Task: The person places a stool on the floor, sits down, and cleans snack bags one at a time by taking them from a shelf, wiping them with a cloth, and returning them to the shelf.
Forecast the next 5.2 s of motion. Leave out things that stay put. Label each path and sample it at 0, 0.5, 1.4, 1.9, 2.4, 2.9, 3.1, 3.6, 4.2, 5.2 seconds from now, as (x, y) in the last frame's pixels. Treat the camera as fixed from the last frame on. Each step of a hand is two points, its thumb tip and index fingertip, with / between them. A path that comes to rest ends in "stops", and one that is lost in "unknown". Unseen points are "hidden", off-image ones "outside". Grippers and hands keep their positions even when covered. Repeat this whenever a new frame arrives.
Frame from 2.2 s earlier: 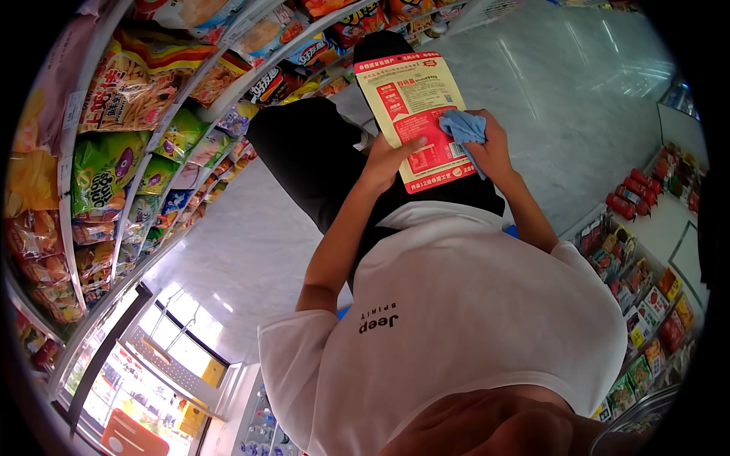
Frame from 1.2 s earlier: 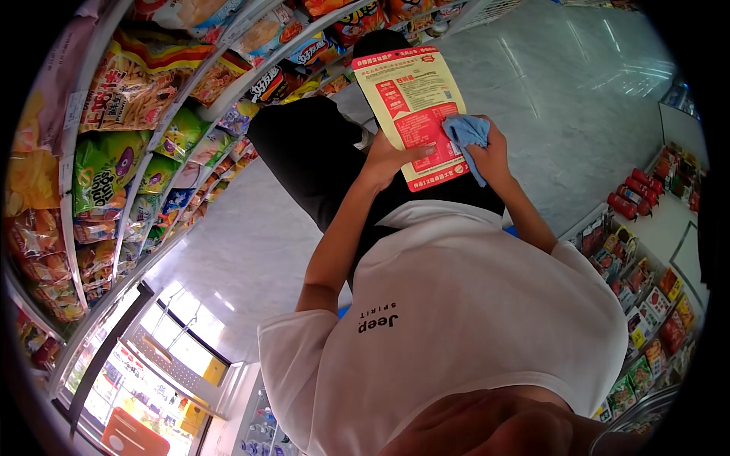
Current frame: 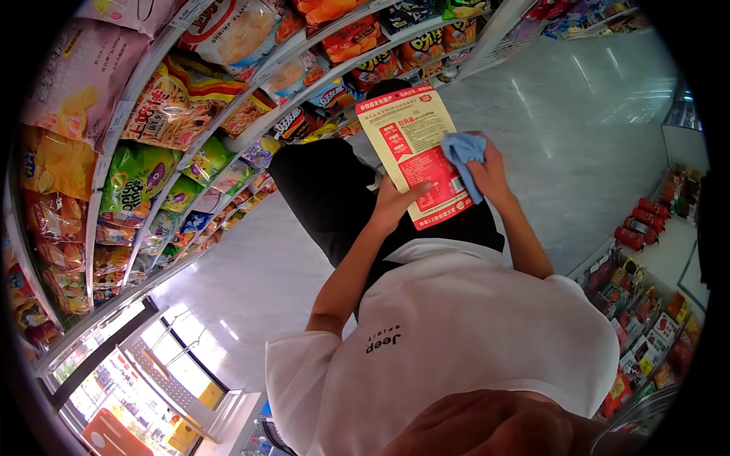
red and cream rice cracker bag: (416, 155) (438, 129) (240, 65) hidden hidden hidden hidden hidden hidden hidden
blue cleaning cloth: (463, 150) (450, 145) (428, 137) stops
left hand: (430, 184)/(421, 161) (423, 183)/(389, 139) (289, 153)/(242, 118) unknown
right hand: (467, 151)/(462, 133) (475, 138)/(442, 133) (425, 135)/(418, 130) (418, 132)/(412, 133) (420, 127)/(415, 129) stops

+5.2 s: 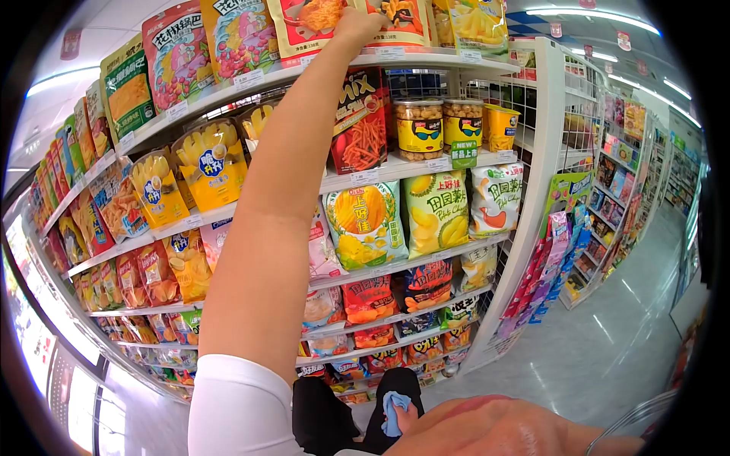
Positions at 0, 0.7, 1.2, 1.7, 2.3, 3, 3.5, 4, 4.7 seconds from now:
orange and cream fried dough twist bag: (396, 11) (392, 20) (399, 303) (391, 410) (392, 419) stops
blue cleaning cloth: (394, 410) (394, 411) (411, 409) (431, 430) (413, 420) (416, 419) (416, 384) (394, 387) (372, 389)
left hand: (396, 27)/(357, 17) outside (387, 363)/(376, 321) (376, 431)/(374, 424) (383, 435)/(381, 423) (383, 437)/(377, 421) (383, 437)/(376, 422) (383, 438)/(376, 421) (368, 420)/(375, 423)
right hand: (393, 401)/(390, 401) (393, 401)/(390, 399) (419, 397)/(408, 398) (437, 415)/(428, 417) (415, 422)/(422, 415) (414, 422)/(423, 414) (415, 390)/(425, 381) (394, 393)/(400, 380) (376, 396)/(376, 381)

